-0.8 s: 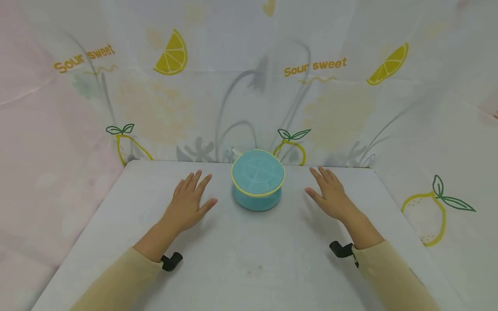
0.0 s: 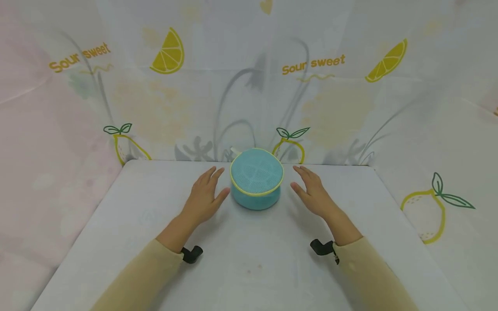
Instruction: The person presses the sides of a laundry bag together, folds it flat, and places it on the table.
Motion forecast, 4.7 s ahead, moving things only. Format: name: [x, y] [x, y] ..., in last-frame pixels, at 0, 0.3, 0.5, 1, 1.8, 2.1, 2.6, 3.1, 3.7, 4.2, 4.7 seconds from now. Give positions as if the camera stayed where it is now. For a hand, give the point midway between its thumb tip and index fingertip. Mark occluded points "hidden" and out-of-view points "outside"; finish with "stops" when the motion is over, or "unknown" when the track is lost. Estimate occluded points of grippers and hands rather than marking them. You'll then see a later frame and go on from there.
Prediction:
left hand: [222, 179] [227, 177] [230, 175] [235, 170] [238, 170] [240, 172] [240, 175] [240, 175] [240, 174] [239, 174] [242, 177]
right hand: [289, 176] [283, 175] [278, 173] [273, 169] [268, 167] [267, 169] stops

